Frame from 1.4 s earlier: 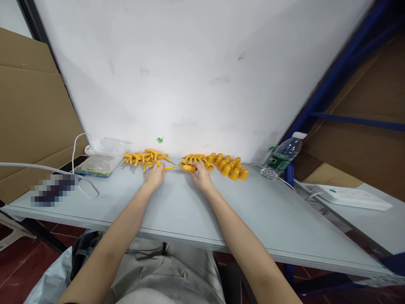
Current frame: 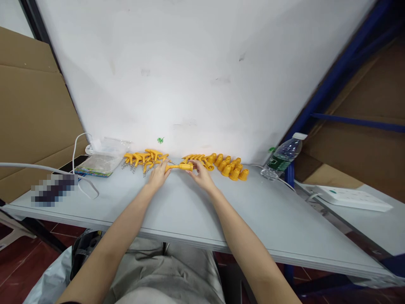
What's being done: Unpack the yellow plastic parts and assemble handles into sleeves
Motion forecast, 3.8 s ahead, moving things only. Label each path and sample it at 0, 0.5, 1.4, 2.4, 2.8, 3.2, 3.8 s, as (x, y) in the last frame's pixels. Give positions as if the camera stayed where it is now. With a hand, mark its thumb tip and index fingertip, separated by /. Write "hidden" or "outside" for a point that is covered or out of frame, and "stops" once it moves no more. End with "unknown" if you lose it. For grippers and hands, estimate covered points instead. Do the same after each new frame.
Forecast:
right hand: (186, 170)/(187, 162) (186, 167)/(185, 164) (191, 164)/(191, 173) (191, 163)/(189, 165) (189, 167)/(187, 162) stops

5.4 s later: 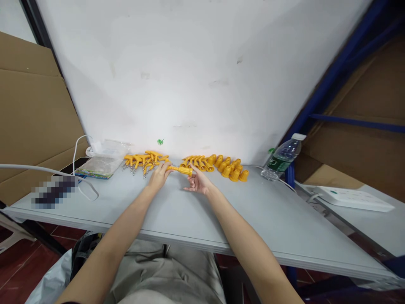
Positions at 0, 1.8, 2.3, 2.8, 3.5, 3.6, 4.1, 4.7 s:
yellow corkscrew handle: (170, 168) (185, 155) (186, 151) (185, 157) stops
yellow plastic sleeve: (185, 171) (200, 159) (199, 154) (179, 163) stops
yellow corkscrew handle: hidden hidden hidden (163, 158) (163, 158) (163, 157) (166, 160) (165, 167)
yellow plastic sleeve: hidden hidden hidden hidden hidden hidden (222, 167) (207, 176)
right hand: (192, 163)/(188, 175) (205, 155)/(206, 159) (193, 152)/(197, 152) (177, 163)/(177, 161) (177, 165)/(176, 159) (178, 166)/(178, 159) (221, 166)/(222, 157) (206, 173)/(206, 169)

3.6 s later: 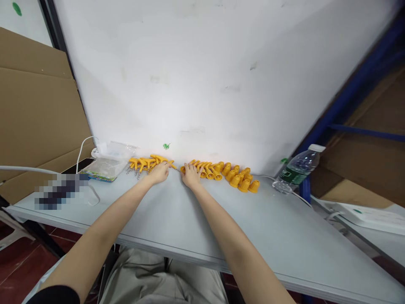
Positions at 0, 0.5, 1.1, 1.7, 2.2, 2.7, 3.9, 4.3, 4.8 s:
yellow corkscrew handle: (169, 162) (171, 165) (170, 173) (170, 164) (168, 175) (168, 174) (172, 171) stops
yellow plastic sleeve: hidden (230, 175) (214, 184) (196, 183) (192, 178) (194, 175) (187, 172) stops
right hand: (184, 172)/(184, 164) (229, 174)/(231, 165) (214, 181)/(213, 177) (192, 176)/(197, 176) (191, 182)/(190, 176) (199, 178)/(197, 173) (193, 169)/(196, 181) (191, 172)/(191, 164) (192, 173)/(189, 166)

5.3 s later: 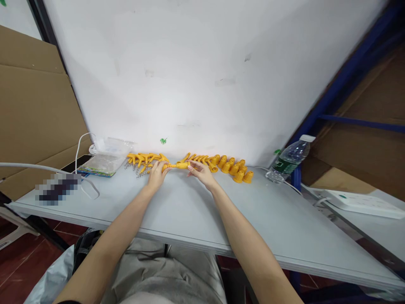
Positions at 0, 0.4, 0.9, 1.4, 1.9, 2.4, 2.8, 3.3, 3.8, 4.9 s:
yellow corkscrew handle: (168, 166) (168, 166) (168, 166) (169, 166) (182, 153) (175, 151) (180, 156) stops
yellow plastic sleeve: (182, 165) (182, 166) (182, 166) (185, 167) (195, 161) (175, 161) (173, 163) stops
left hand: (170, 166)/(169, 164) (170, 167)/(168, 164) (171, 167)/(168, 163) (173, 169)/(169, 164) (167, 165)/(168, 159) (163, 169)/(167, 165) (164, 170)/(168, 166) (163, 170)/(167, 167) (163, 168)/(167, 163) (154, 153)/(153, 153)
right hand: (188, 166)/(185, 161) (187, 165)/(185, 163) (186, 160)/(189, 169) (188, 162)/(190, 168) (194, 157)/(196, 159) (169, 163)/(169, 160) (173, 164)/(173, 163) (172, 164)/(175, 160) (223, 161)/(225, 155) (235, 177)/(237, 169)

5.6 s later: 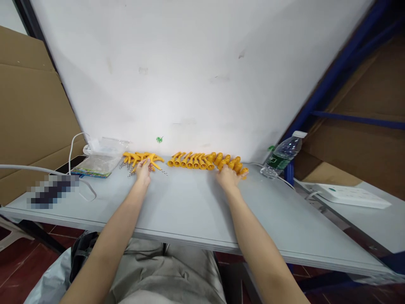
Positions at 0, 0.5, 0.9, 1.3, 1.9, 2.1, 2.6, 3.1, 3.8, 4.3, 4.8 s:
yellow corkscrew handle: (151, 161) (153, 162) (154, 163) (160, 163) (165, 166) (165, 167) (164, 166) stops
yellow plastic sleeve: (223, 172) (198, 172) (190, 169) (191, 169) (191, 164) (193, 164) (190, 163) (184, 164) stops
left hand: (150, 158)/(147, 159) (151, 160)/(149, 160) (152, 162)/(148, 156) (160, 163)/(159, 157) (166, 168)/(165, 161) (165, 168)/(165, 161) (166, 167)/(165, 161) (167, 166)/(167, 159) (169, 170)/(169, 161) (166, 168)/(169, 160) (165, 167)/(168, 159)
right hand: (220, 172)/(221, 167) (194, 173)/(197, 174) (185, 173)/(189, 173) (189, 171)/(190, 169) (193, 167)/(191, 162) (196, 167)/(194, 162) (195, 167)/(190, 161) (185, 167)/(184, 159) (187, 159)/(191, 172) (185, 162)/(186, 168) (185, 161)/(184, 164)

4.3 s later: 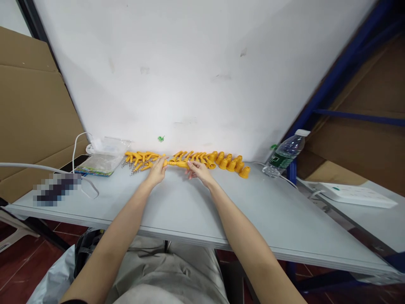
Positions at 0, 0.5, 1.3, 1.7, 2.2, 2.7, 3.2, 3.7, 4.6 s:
yellow corkscrew handle: (168, 163) (168, 163) (168, 163) (168, 164) (189, 152) (212, 154) (208, 155) stops
yellow plastic sleeve: (182, 164) (183, 163) (182, 163) (183, 164) (201, 157) (213, 162) stops
left hand: (167, 167)/(170, 158) (167, 166)/(170, 158) (169, 166)/(170, 159) (169, 166)/(170, 159) (170, 167)/(170, 156) (170, 169)/(173, 161) (171, 170)/(174, 162) (171, 171)/(175, 163) (172, 173)/(176, 168)
right hand: (186, 161)/(188, 167) (186, 159)/(186, 163) (186, 161)/(186, 162) (186, 159)/(188, 166) (200, 156)/(204, 157) (209, 164)/(210, 157) (205, 163)/(208, 157) (205, 162)/(207, 157) (220, 160)/(227, 152)

